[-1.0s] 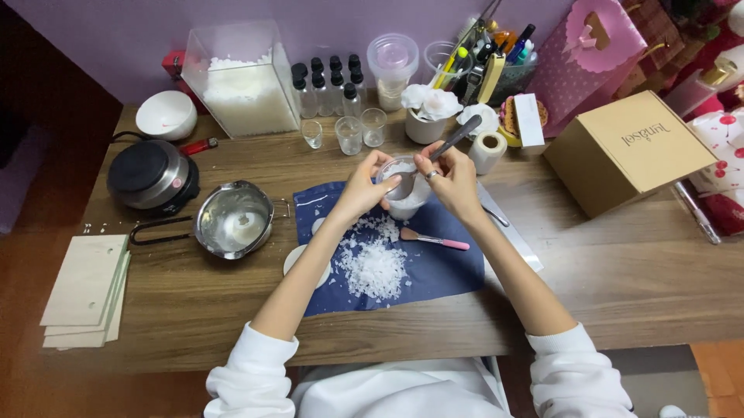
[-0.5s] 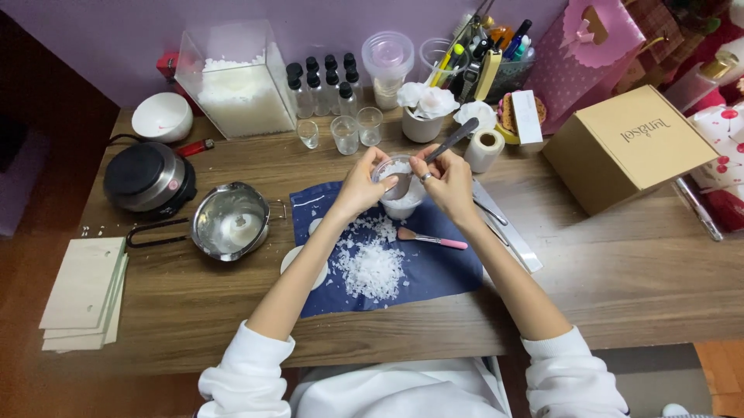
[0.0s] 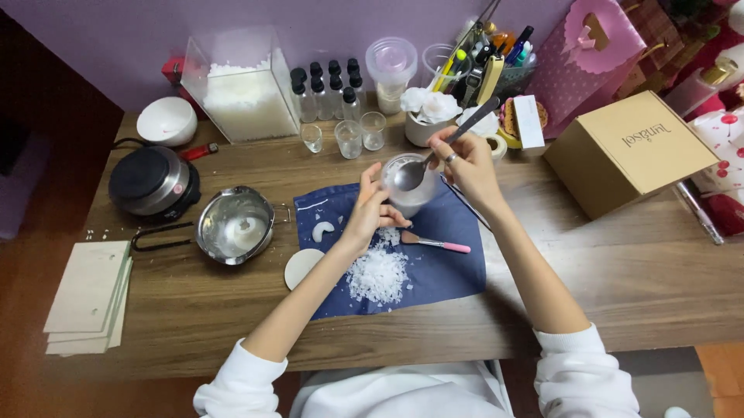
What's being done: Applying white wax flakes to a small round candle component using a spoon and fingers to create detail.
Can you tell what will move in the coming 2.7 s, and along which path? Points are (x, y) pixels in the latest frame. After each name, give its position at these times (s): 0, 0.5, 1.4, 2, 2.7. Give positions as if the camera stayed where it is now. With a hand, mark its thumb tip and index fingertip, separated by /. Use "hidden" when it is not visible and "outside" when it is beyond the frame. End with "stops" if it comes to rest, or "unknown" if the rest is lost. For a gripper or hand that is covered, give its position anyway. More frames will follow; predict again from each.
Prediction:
metal spoon: (444, 144) (436, 149) (446, 143) (430, 154) (446, 150)
left hand: (385, 188)/(382, 166) (402, 179)/(399, 156) (385, 178)/(376, 172) (403, 185)/(404, 172) (388, 178)/(390, 177)
right hand: (431, 141)/(427, 142) (420, 151)/(422, 145) (434, 139)/(434, 135) (417, 159)/(418, 152) (432, 147)/(434, 144)

